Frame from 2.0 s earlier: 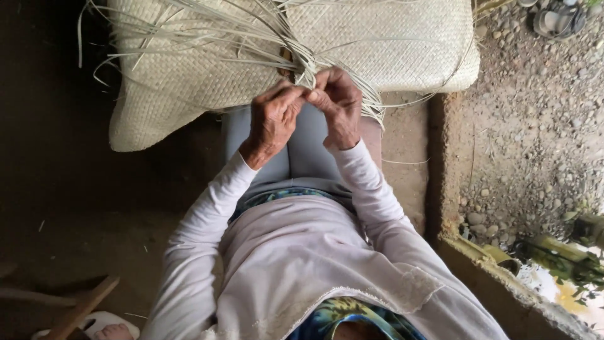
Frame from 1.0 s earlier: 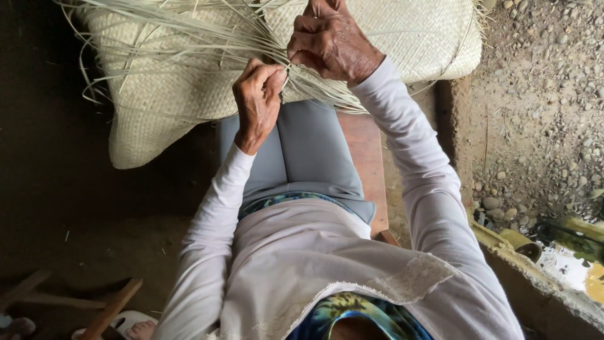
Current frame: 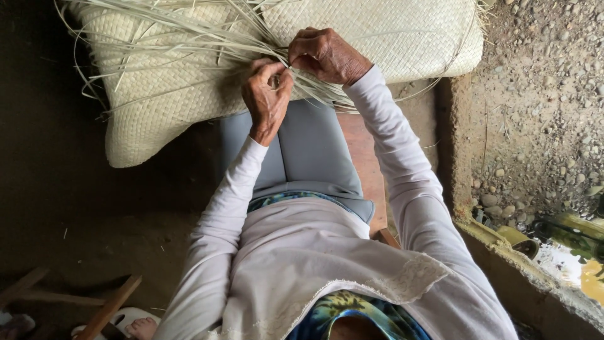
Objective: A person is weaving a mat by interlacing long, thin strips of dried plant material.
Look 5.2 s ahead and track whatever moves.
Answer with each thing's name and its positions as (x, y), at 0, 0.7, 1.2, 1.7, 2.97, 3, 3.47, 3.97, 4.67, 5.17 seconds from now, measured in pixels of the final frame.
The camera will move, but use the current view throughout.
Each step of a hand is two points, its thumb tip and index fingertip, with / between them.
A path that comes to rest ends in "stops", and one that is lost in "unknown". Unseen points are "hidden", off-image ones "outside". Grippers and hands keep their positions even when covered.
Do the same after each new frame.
woven straw mat: (278, 57) (270, 59) (263, 60) (259, 61) (256, 65) (255, 65) (251, 63) stops
bunch of dried plant strips: (281, 59) (284, 68) (278, 66) (280, 66) (285, 69) (285, 69) (277, 61) (285, 67) stops
left hand: (285, 72)/(284, 69) (283, 79)/(284, 77) (279, 82)/(281, 89) (284, 78)/(283, 78) (283, 76)/(283, 77) (282, 76)/(283, 77) (280, 77)/(280, 80) (279, 78)/(279, 87) (281, 71)/(271, 89) (279, 69)/(268, 91)
right hand: (291, 55)/(291, 63) (343, 5)/(348, 11) (278, 71)/(284, 70) (287, 76)/(288, 73) (288, 78)/(298, 88) (289, 80)/(299, 89) (272, 66)/(293, 82) outside (287, 60)/(293, 60) (291, 91)/(285, 87)

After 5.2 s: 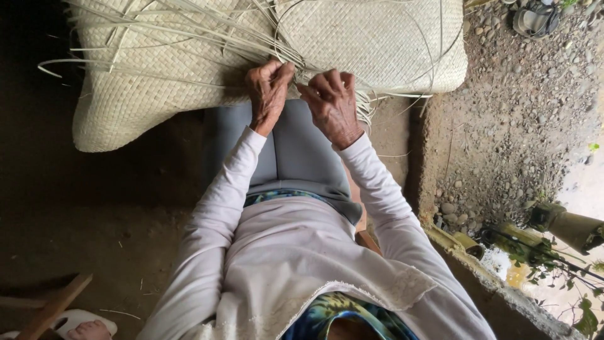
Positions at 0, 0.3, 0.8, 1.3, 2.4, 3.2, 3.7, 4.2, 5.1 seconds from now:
woven straw mat: (262, 55) (265, 55) (266, 56) (265, 58) (266, 58) (283, 61) (282, 56) (280, 54) (281, 46)
left hand: (291, 64)/(276, 85) (290, 67)/(277, 86) (293, 65)/(281, 86) (290, 72)/(275, 87) (294, 73)/(281, 91) (299, 74)/(286, 87) (297, 75)/(293, 65) (292, 72)/(290, 61) (296, 75)/(290, 63)
right hand: (302, 88)/(298, 82) (303, 89)/(307, 71) (297, 105)/(302, 82) (302, 95)/(307, 79) (301, 98)/(296, 84) (314, 87)/(307, 78) (300, 72)/(307, 74) (491, 61)/(503, 31) (295, 74)/(298, 62)

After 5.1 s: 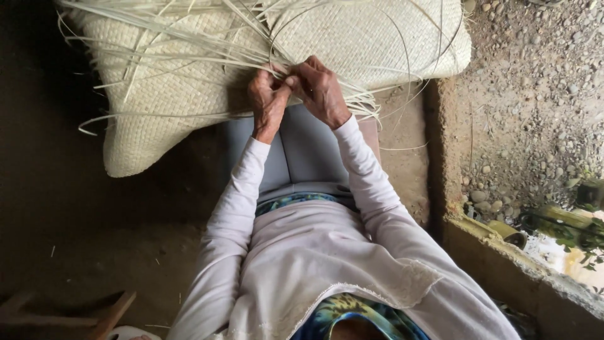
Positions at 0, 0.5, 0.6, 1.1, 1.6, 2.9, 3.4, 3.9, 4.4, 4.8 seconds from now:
woven straw mat: (274, 57) (275, 55) (275, 55) (280, 54) (278, 59) (268, 68) stops
bunch of dried plant strips: (283, 66) (284, 68) (285, 68) (292, 71) (291, 73) (289, 85) (290, 84) (288, 84) (290, 84) (286, 80)
left hand: (292, 81)/(285, 71) (294, 79)/(282, 95) (288, 82)/(283, 93) (264, 82)/(269, 98) (282, 78)/(281, 85) (285, 94)/(278, 94) (285, 92)/(285, 96) (285, 91)/(276, 107) (280, 91)/(277, 106) (287, 96)/(288, 90)
right hand: (288, 80)/(291, 69) (294, 71)/(296, 77) (271, 90)/(276, 96) (223, 117)/(237, 119) (214, 136)/(221, 135) (305, 106)/(299, 100) (304, 103)/(298, 98) (312, 81)/(307, 74) (308, 103)/(300, 101) (284, 91)/(283, 88)

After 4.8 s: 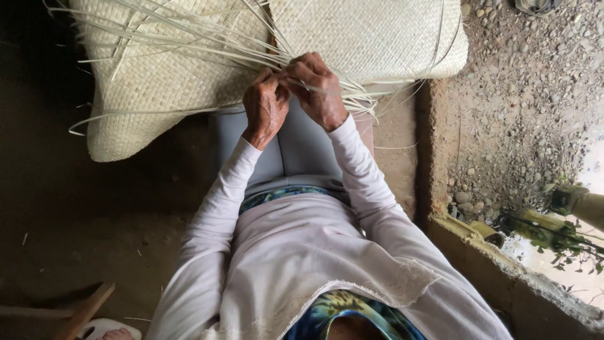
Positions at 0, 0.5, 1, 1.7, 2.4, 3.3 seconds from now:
left hand: (287, 83)/(289, 77) (290, 83)/(289, 84) (284, 85)/(281, 98) (291, 80)/(289, 88) (289, 91)/(289, 94) (295, 82)/(295, 85)
right hand: (285, 77)/(285, 74) (294, 100)/(295, 100) (306, 94)/(306, 98) (302, 87)/(309, 95) (290, 70)/(296, 74) (298, 97)/(306, 96)

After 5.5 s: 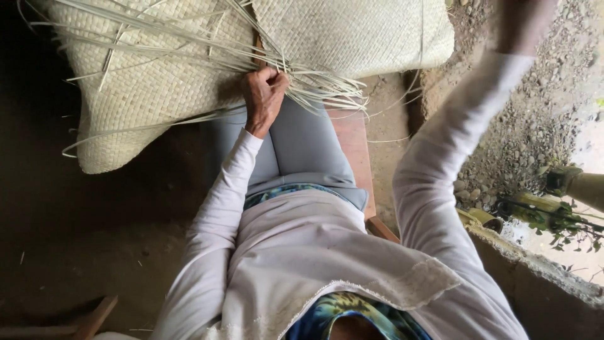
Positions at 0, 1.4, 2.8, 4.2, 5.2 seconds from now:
woven straw mat: (255, 50) (256, 51) (268, 50) (269, 42) (266, 47)
bunch of dried plant strips: (285, 69) (280, 56) (287, 60) (280, 55) (277, 55)
left hand: (280, 78)/(271, 92) (278, 59)/(268, 78) (314, 160)/(314, 160) (274, 68)/(264, 81) (269, 67)/(264, 76)
right hand: (419, 3)/outside (289, 74)/(288, 73) (289, 80)/(295, 66) (293, 71)/(288, 74) (293, 68)/(291, 58)

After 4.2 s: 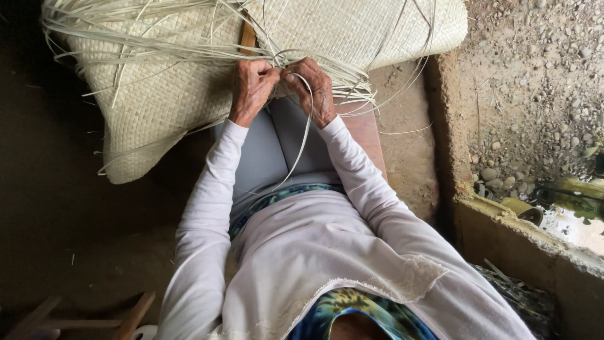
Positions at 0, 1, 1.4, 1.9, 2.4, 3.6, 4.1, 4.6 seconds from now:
woven straw mat: (264, 47) (262, 52) (259, 50) (257, 52) (255, 54) stops
right hand: (288, 74)/(285, 77) (289, 71)/(285, 61) (274, 67)/(273, 67) (282, 86)/(278, 86) (286, 87)/(291, 90) (281, 53)/(293, 60) (294, 77)/(307, 84) outside/(480, 16)

